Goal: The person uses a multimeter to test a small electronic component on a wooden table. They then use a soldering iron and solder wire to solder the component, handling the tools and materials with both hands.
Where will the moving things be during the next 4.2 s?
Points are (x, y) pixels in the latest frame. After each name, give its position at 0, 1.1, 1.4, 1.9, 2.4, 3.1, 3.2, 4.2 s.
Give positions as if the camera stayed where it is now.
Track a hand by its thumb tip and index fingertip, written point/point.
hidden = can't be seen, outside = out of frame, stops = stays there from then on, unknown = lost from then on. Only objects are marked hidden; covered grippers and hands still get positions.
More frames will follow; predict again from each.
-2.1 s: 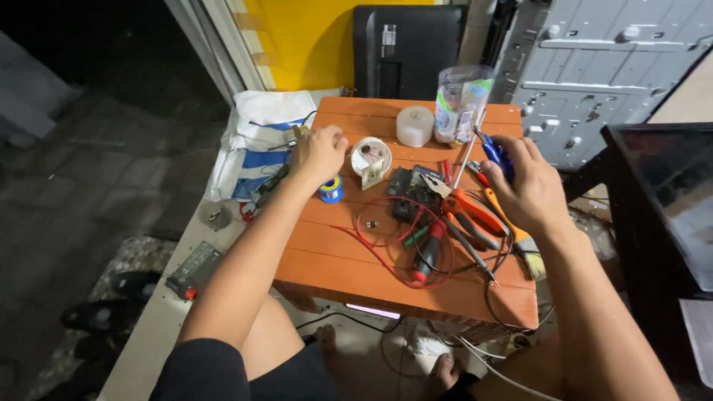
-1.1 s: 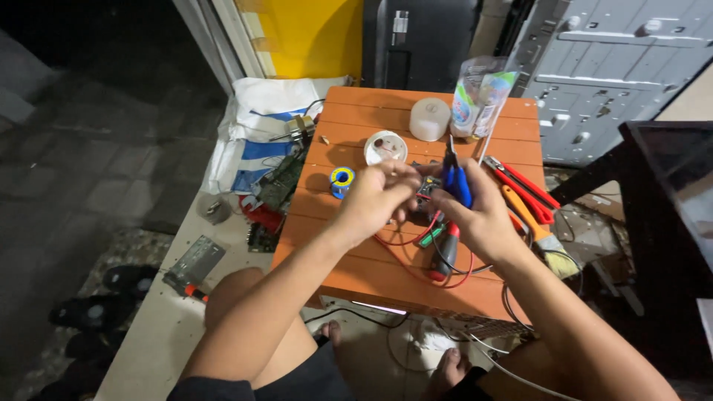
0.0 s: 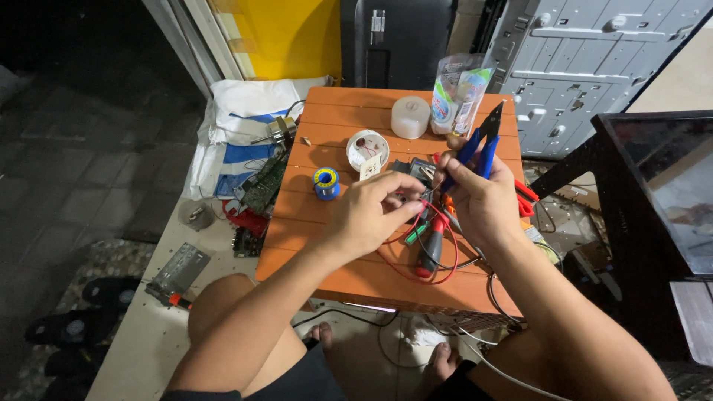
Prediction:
blue-handled flush cutters: (481, 145) (482, 159) (469, 153) (495, 150) (484, 147) (460, 158) stops
red-handled wire stripper: (524, 196) (524, 196) (524, 196) (524, 196) (524, 196) (494, 169) (491, 164) (429, 195)
short thin wire: (429, 192) (156, 103) hidden hidden hidden hidden hidden (392, 187)
left hand: (416, 205)/(421, 189) (182, 134)/(191, 123) (310, 161)/(317, 161) (316, 215)/(316, 223) (241, 235)/(244, 246) (387, 207)/(391, 210) (390, 205)/(395, 210) (386, 193)/(397, 173)
right hand: (445, 163)/(448, 142) (464, 166)/(484, 154) (451, 168)/(464, 151) (454, 170)/(470, 153) (446, 163)/(463, 149) (486, 183)/(498, 176) (493, 179)/(506, 173) (421, 204)/(427, 187)

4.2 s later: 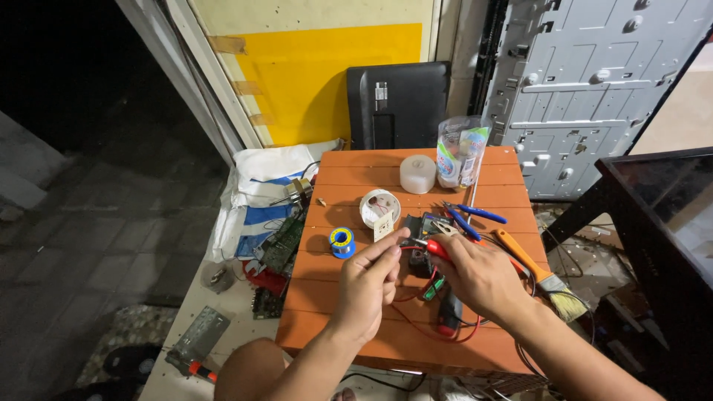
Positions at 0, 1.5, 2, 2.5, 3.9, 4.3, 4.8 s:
red-handled wire stripper: (438, 250) (452, 230) (454, 237) (470, 232) (431, 259) (430, 257) (468, 250)
short thin wire: (402, 243) (409, 246) (428, 265) (407, 261) stops
left hand: (397, 249)/(406, 229) (401, 255)/(411, 232) (422, 267)/(431, 260) (405, 259)/(417, 252) (406, 274)/(415, 236) stops
right hand: (432, 258)/(436, 240) (441, 244)/(443, 234) (425, 250)/(431, 252) (460, 237)/(457, 227) (426, 266)/(430, 249) (426, 264)/(432, 250) (455, 251)/(458, 234)

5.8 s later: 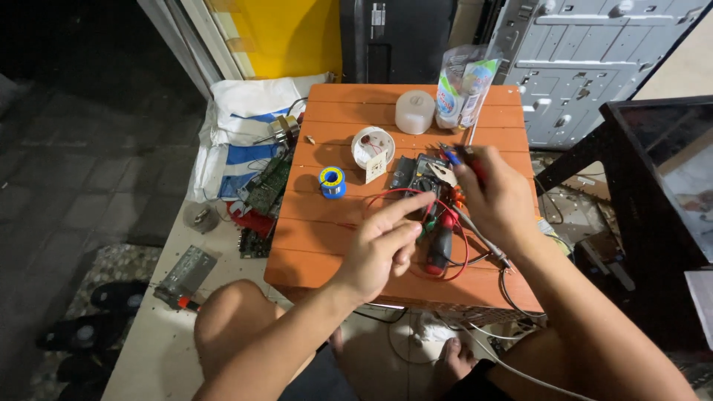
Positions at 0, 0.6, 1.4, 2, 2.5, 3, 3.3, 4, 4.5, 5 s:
red-handled wire stripper: (476, 167) (477, 183) (471, 178) (432, 208) (415, 209) stops
short thin wire: (426, 214) (430, 210) (357, 202) (378, 199) (389, 200) (387, 199) (388, 200) (390, 205) stops
left hand: (418, 227)/(431, 193) (419, 221)/(430, 205) (352, 200)/(353, 206) (373, 202)/(384, 190) (384, 210)/(391, 184) (381, 210)/(386, 180) (382, 211)/(387, 181) (382, 218)/(389, 181) (380, 221)/(396, 184) (383, 220)/(397, 187)
right hand: (456, 169)/(467, 159) (437, 195)/(444, 168) (444, 182)/(461, 159) (421, 221)/(423, 192) (410, 212)/(405, 190) (407, 218)/(404, 195) stops

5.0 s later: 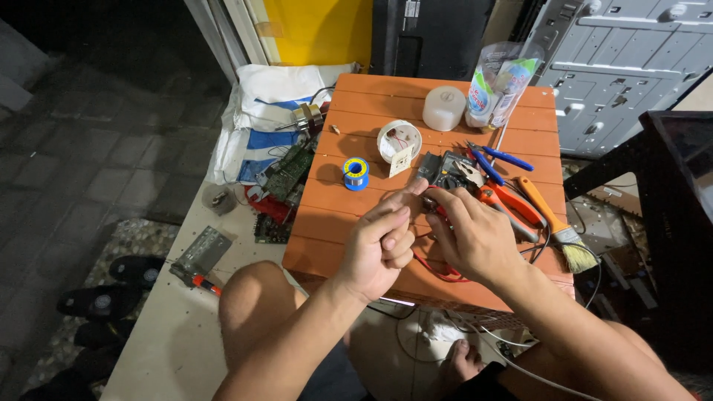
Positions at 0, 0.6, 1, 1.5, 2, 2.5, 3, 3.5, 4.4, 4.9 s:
red-handled wire stripper: (438, 208) (437, 204) (435, 202) (497, 179) (439, 213) (436, 208) (438, 206) (521, 170) (441, 211) (441, 210)
short thin wire: (413, 200) (415, 203) (415, 204) (409, 201) (415, 202) (416, 206) (416, 208) (414, 211) stops
left hand: (406, 212)/(421, 180) (408, 219)/(419, 176) (408, 221)/(419, 176) (402, 220)/(413, 173) (406, 218)/(417, 179) (409, 222)/(419, 178) (409, 226)/(419, 180) (405, 228)/(419, 188) (407, 231)/(420, 182) (408, 234)/(421, 183)
right hand: (431, 215)/(431, 191) (438, 212)/(437, 189) (438, 211)/(435, 188) (485, 181)/(490, 157) (432, 218)/(429, 194) (436, 214)/(435, 190) (440, 213)/(436, 191) (509, 170)/(516, 147) (442, 218)/(438, 195) (444, 216)/(440, 195)

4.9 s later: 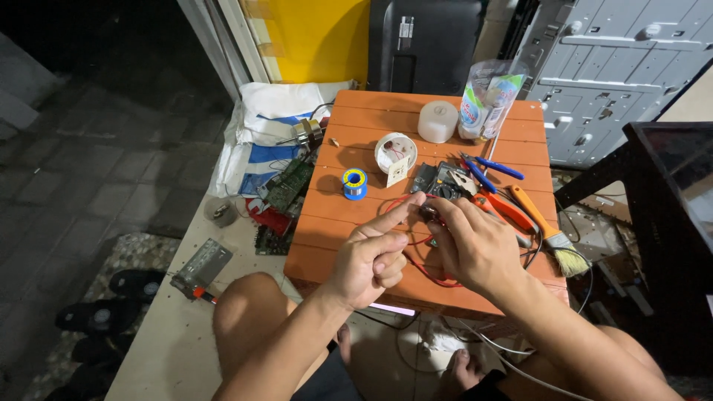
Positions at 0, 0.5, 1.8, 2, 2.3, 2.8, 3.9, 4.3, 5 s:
red-handled wire stripper: (435, 217) (503, 174) (481, 194) (474, 192) (471, 197) (433, 221) (457, 217) (441, 211) (437, 210)
short thin wire: (411, 222) (430, 240) (438, 227) (435, 225) (427, 219) (413, 215) (411, 220) stops
left hand: (404, 240)/(415, 192) (417, 258)/(435, 214) (423, 241)/(434, 225) (427, 233)/(438, 219) (419, 229)/(425, 207) (410, 222)/(414, 199) (405, 231)/(415, 198) (406, 238)/(415, 202) (402, 234)/(411, 197)
right hand: (437, 223)/(433, 203) (493, 178)/(498, 159) (444, 203)/(454, 182) (442, 200)/(450, 180) (444, 200)/(455, 181) (425, 228)/(424, 207) (443, 219)/(439, 197) (433, 217)/(433, 193) (432, 222)/(428, 197)

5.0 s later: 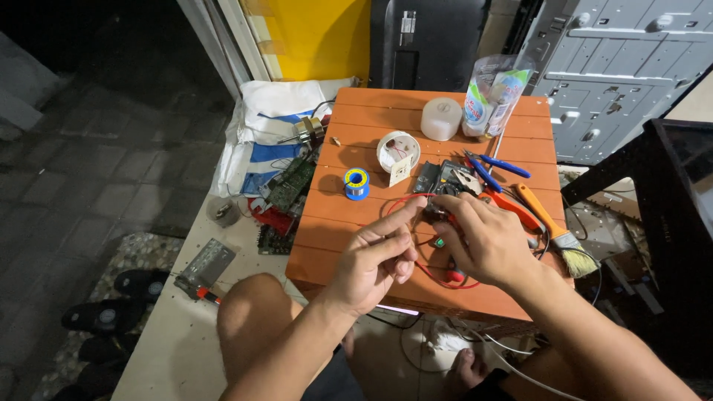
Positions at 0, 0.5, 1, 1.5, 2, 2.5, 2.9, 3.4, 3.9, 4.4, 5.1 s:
red-handled wire stripper: (443, 214) (449, 212) (502, 175) (504, 203) (506, 207) (494, 197) (479, 224) (446, 224) (497, 195) (507, 197) (497, 202)
short thin wire: (414, 224) (417, 228) (435, 251) (431, 238) (431, 239) (445, 242) (419, 229) (416, 231) (421, 235) (439, 242) (444, 234)
left hand: (407, 238)/(416, 200) (411, 246)/(426, 198) (425, 274)/(444, 221) (422, 262)/(438, 212) (423, 261)/(435, 209) (429, 271)/(446, 223) (415, 246)/(426, 204) (411, 250)/(424, 203) (416, 256)/(427, 206) (429, 265)/(440, 218) (432, 241)/(456, 236)
right hand: (438, 226)/(434, 199) (441, 221)/(439, 195) (491, 179)/(492, 158) (470, 212)/(473, 180) (465, 216)/(473, 183) (454, 208)/(465, 177) (465, 230)/(454, 199) (436, 228)/(436, 207) (475, 193)/(471, 179) (471, 203)/(477, 184) (458, 215)/(468, 185)

